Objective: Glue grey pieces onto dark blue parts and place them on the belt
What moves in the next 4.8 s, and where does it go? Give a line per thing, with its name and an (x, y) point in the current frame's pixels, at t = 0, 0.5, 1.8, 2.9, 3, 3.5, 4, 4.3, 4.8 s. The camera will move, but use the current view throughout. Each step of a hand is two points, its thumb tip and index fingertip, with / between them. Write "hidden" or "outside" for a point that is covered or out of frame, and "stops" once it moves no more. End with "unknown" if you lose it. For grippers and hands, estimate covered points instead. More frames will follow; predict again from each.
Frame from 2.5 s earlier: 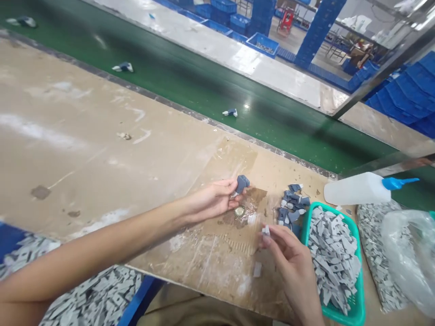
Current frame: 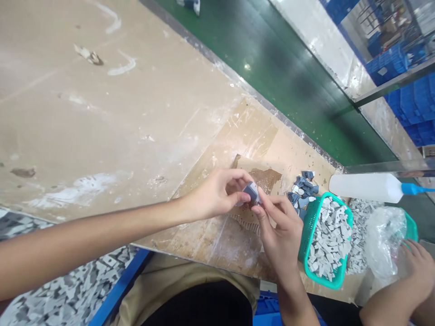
dark blue part: (251, 193) (228, 179) (233, 54) stops
small grey piece: (255, 187) (235, 174) (239, 58) stops
dark blue part: hidden hidden (309, 178) (250, 158) (249, 159) (248, 167) (249, 174) (254, 195) (252, 203)
small grey piece: hidden hidden (368, 246) (274, 195) (267, 192) (255, 191) (257, 193) (272, 202) (260, 201)
left hand: (254, 201)/(258, 190) (265, 185)/(260, 175) (303, 171)/(316, 183) (259, 169)/(256, 162) (255, 171)/(254, 165) (252, 175)/(251, 169) (252, 183)/(254, 176) (259, 210)/(260, 199) (256, 211)/(261, 208)
right hand: (261, 209)/(259, 189) (383, 243)/(383, 232) (374, 254)/(358, 233) (278, 202)/(276, 192) (271, 201)/(271, 193) (258, 203)/(255, 192) (260, 203)/(260, 194) (277, 208)/(278, 202) (265, 213)/(263, 204)

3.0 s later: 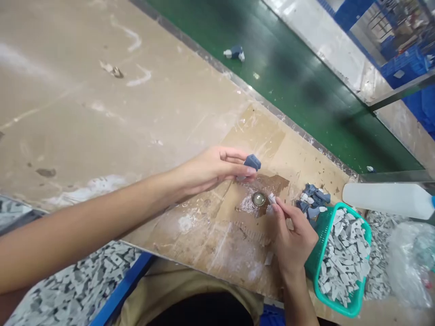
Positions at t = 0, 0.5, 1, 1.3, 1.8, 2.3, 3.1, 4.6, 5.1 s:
dark blue part: (252, 163) (261, 171) (261, 179) (261, 204) (259, 213) (258, 211) (260, 205) (241, 202) (262, 70)
small grey piece: (272, 198) (264, 198) (266, 200) (281, 212) (267, 211) (266, 207) (267, 202) (249, 196) (264, 75)
left hand: (258, 175)/(258, 169) (255, 180)/(255, 174) (255, 188)/(258, 181) (262, 218)/(264, 206) (259, 219)/(264, 216) (258, 218)/(261, 214) (249, 200)/(271, 196) (257, 206)/(253, 202) (282, 75)/(275, 76)
right hand: (276, 209)/(276, 200) (263, 210)/(259, 198) (265, 211)/(264, 201) (282, 217)/(283, 210) (269, 221)/(266, 211) (274, 223)/(264, 208) (276, 224)/(264, 205) (254, 226)/(248, 179) (346, 214)/(343, 215)

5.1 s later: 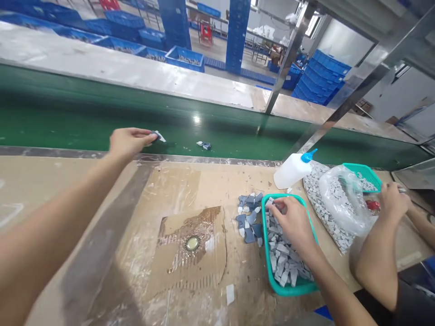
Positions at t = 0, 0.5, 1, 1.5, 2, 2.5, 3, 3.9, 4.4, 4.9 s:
dark blue part: (156, 136) (130, 138) stops
small grey piece: (162, 138) (137, 139) stops
dark blue part: (205, 145) (192, 145) (191, 167) (149, 228) (139, 233) (136, 239) (159, 264) (124, 252) (166, 220) (183, 144)
small grey piece: (270, 205) (277, 201) (232, 296) (186, 251) (152, 260) (149, 263) (131, 268) (136, 240) (174, 212) (187, 145)
left hand: (158, 139)/(154, 142) (193, 136)/(188, 133) (191, 163)/(201, 160) (161, 231)/(170, 221) (154, 236)/(159, 225) (155, 240)/(158, 230) (173, 273)/(176, 266) (150, 254)/(159, 231) (170, 219)/(172, 206) (192, 141)/(184, 136)
right hand: (271, 204)/(274, 204) (273, 200)/(280, 209) (237, 319)/(228, 302) (203, 250)/(203, 241) (198, 256)/(174, 251) (195, 257)/(171, 255) (196, 263)/(177, 258) (195, 250)/(196, 222) (283, 217)/(280, 210) (278, 215)/(275, 210)

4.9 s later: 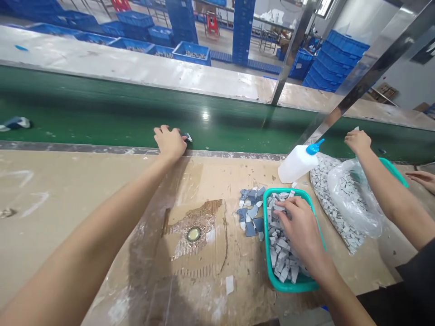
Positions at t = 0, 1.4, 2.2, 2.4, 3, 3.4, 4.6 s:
dark blue part: (184, 138) outside stops
small grey piece: (189, 139) outside stops
dark blue part: hidden (200, 198) (216, 196) (216, 199) (225, 246) (222, 245) (175, 165)
small grey piece: (279, 207) (227, 221) (226, 225) (225, 225) (229, 240) (224, 238) (184, 165)
left hand: (192, 134)/(185, 129) (137, 229)/(141, 217) (149, 232)/(149, 221) (152, 232)/(152, 222) (173, 261)/(171, 254) (173, 260)/(175, 251) (176, 170)/(176, 160)
right hand: (279, 210)/(276, 205) (195, 243)/(181, 235) (193, 248)/(169, 245) (194, 247)/(167, 245) (190, 256)/(168, 250) (195, 257)/(162, 254) (278, 211)/(278, 206)

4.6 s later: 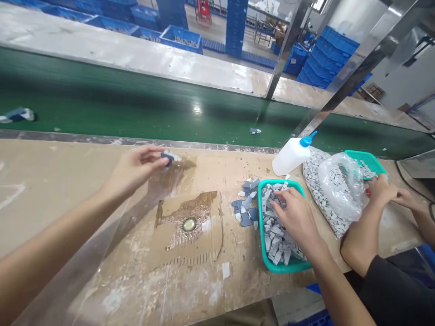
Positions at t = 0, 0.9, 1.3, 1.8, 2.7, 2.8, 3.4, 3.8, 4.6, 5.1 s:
dark blue part: (167, 158) (142, 128) stops
small grey piece: (176, 158) (149, 127) stops
dark blue part: (255, 130) (232, 148) (220, 158) (149, 208) (148, 204) (155, 208) (181, 232) (181, 232) (183, 228) (172, 175)
small grey piece: hidden (279, 199) (262, 225) (215, 221) (210, 218) (212, 217) (214, 222) (212, 221) (201, 222) (180, 170)
right hand: (272, 201)/(272, 196) (285, 199)/(277, 196) (262, 226)/(255, 213) (198, 232)/(190, 222) (190, 237)/(170, 233) (192, 234)/(172, 230) (191, 234)/(172, 229) (196, 232)/(165, 229) (185, 241)/(173, 225) (273, 206)/(267, 203)

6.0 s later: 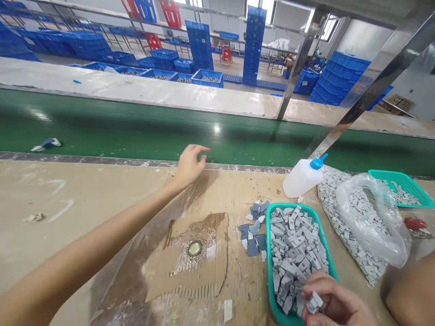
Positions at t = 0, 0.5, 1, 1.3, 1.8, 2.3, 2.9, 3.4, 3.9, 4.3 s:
dark blue part: (173, 161) (167, 147) stops
small grey piece: (179, 159) (173, 146) stops
dark blue part: hidden (252, 208) (194, 224) (158, 234) (153, 231) (161, 235) (163, 266) (165, 254) (152, 234) (187, 151)
small grey piece: hidden hidden (239, 300) (193, 255) (181, 254) (180, 254) (175, 260) (169, 246) (159, 224) (192, 152)
left hand: (205, 158)/(209, 153) (249, 211)/(259, 207) (204, 224)/(213, 225) (160, 237)/(180, 222) (157, 236)/(159, 233) (165, 243)/(164, 236) (167, 272)/(168, 266) (170, 259)/(179, 246) (157, 230)/(163, 221) (187, 154)/(188, 153)

